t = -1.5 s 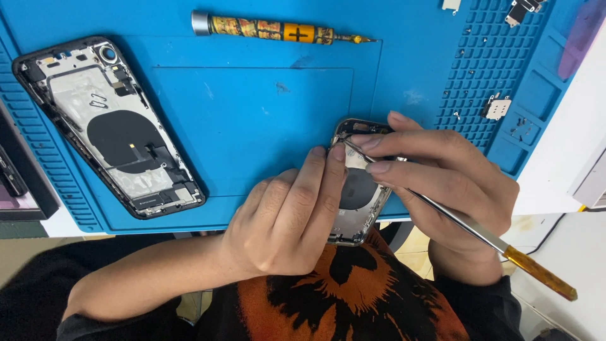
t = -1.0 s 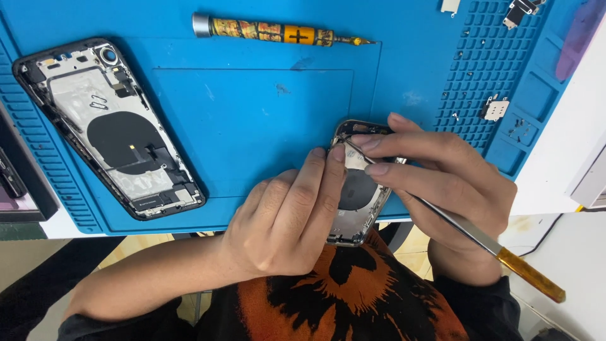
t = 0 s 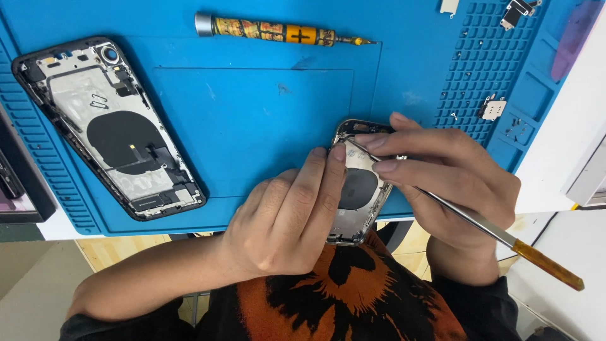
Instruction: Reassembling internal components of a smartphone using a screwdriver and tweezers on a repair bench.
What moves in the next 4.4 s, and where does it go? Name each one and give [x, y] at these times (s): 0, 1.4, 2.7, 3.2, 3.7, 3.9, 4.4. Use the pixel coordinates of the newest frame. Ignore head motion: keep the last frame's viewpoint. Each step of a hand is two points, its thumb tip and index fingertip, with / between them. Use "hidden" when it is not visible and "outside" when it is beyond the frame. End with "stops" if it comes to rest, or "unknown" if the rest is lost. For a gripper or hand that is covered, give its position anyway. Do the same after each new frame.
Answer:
metal tweezers with amber taped end: [469, 218] [457, 220] [480, 206] [478, 208] [474, 213] stops
right hand: [390, 178]/[384, 169] [386, 183]/[377, 176] [379, 173]/[382, 158] [382, 174]/[381, 164] stops

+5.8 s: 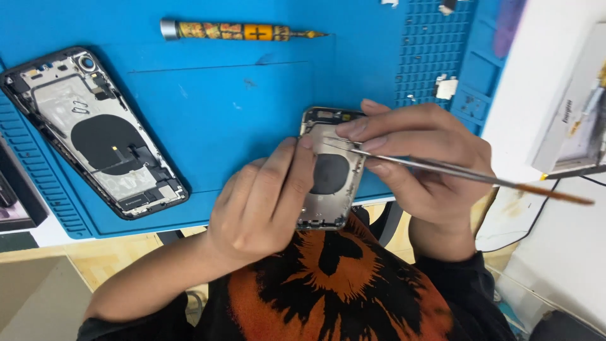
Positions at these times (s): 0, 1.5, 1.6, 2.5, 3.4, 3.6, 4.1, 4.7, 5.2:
silver phone housing: [328, 170] [328, 251] [327, 242] [297, 157] [281, 157] [283, 157] [297, 160] stops
metal tweezers with amber taped end: [459, 172] outside stops
yellow screwdriver with silver cap: [237, 31] [231, 15] [251, 28] [400, 126] [366, 124] [367, 126] [372, 131] [371, 139] [368, 149]
left hand: [317, 161]/[310, 141] [305, 221]/[301, 228] [309, 211]/[301, 213] [292, 159]/[286, 134] [279, 149]/[274, 133] [280, 153]/[277, 132] [291, 153]/[286, 135] [290, 154]/[287, 132] [285, 153]/[284, 131]
right hand: [381, 160]/[381, 143] [256, 81]/[245, 46] unknown

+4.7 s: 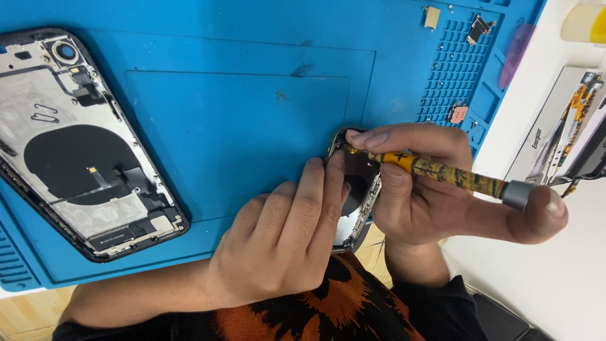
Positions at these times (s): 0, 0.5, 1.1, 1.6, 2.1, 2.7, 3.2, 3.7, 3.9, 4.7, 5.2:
silver phone housing: [352, 191] [351, 194] [350, 192] [348, 191] [345, 193] [353, 213] [355, 216] [352, 219] [351, 215] [353, 205] [354, 206]
yellow screwdriver with silver cap: [434, 170] [428, 180] [429, 182] [421, 187] [409, 188] [399, 216] [404, 214] [404, 213] [403, 213] [404, 199] [402, 202]
left hand: [343, 182]/[338, 157] [341, 182]/[337, 157] [338, 179]/[337, 156] [339, 174]/[334, 156] [335, 173]/[328, 153] [335, 180]/[334, 171] [337, 184]/[333, 175] [337, 190]/[332, 175] [336, 184]/[332, 173] [340, 177]/[336, 163] [339, 180]/[335, 164]
right hand: [395, 165]/[385, 140] [391, 176]/[379, 145] [389, 174]/[383, 144] [384, 177]/[384, 145] [376, 185]/[383, 143] [382, 199]/[469, 288] [384, 195]/[483, 285] [385, 196]/[487, 278] [392, 204]/[471, 272] [392, 207]/[472, 249] [385, 191]/[453, 252]

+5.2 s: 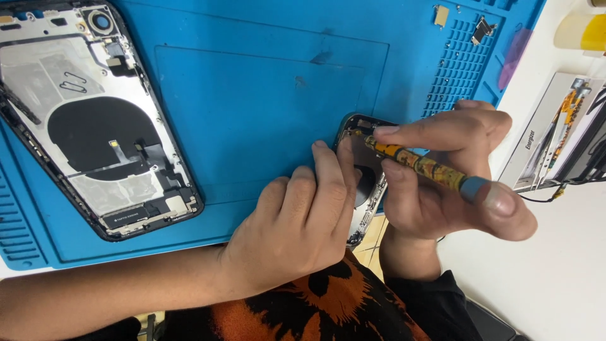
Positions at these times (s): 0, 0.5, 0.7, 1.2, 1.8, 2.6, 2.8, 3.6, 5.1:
silver phone housing: [364, 182] [358, 182] [349, 187] [350, 201] [348, 183] [278, 131] [259, 132] hidden [94, 162]
black phone housing: [95, 127] [95, 127] [95, 127] [95, 127] [95, 127] [67, 130] [46, 111] [137, 266] [302, 133]
yellow screwdriver with silver cap: [418, 163] [483, 187] outside hidden hidden hidden hidden hidden hidden
left hand: [349, 157]/[346, 140] [357, 178]/[357, 149] [397, 219]/[398, 196] [384, 313]/[369, 307] outside unknown
right hand: [397, 160]/[470, 197] [452, 177]/outside outside [464, 271]/[487, 247] [402, 322]/[437, 310] [354, 285]/[399, 273] [338, 285]/[371, 278] outside/[267, 325] [417, 271]/[395, 240]

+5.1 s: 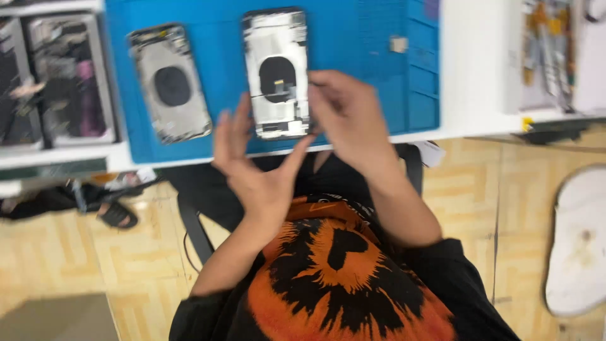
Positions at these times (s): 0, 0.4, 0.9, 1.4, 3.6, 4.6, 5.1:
black phone housing: [277, 75] [282, 76] [284, 76] [281, 76] [261, 70] [265, 85] [265, 85]
left hand: [311, 137]/[224, 119] [323, 119]/[260, 104] [326, 124]/[266, 103] [322, 125]/[259, 102] [263, 120]/[242, 93] [280, 152]/[275, 108] [291, 138]/[272, 115]
right hand: [306, 90]/[293, 78] [368, 103]/[358, 82] [586, 76]/[602, 64] [595, 62]/outside unknown

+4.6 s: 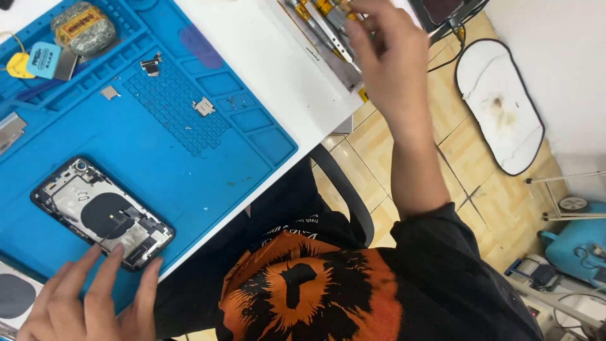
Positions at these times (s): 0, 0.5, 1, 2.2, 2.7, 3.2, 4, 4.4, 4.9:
slim orange patterned screwdriver with green collar: hidden hidden hidden hidden hidden hidden [156, 286] [166, 291] [177, 288]
left hand: [161, 271]/[115, 246] [145, 271]/[106, 268] [124, 287]/[86, 281] [114, 298]/[87, 297] [94, 309]/[54, 309] [103, 304]/[39, 310] [93, 283]/[34, 279] [102, 283]/[44, 274] [118, 274]/[60, 263]
right hand: [352, 23]/[350, 8] [353, 16]/[375, 29] [362, 46]/[358, 40] unknown

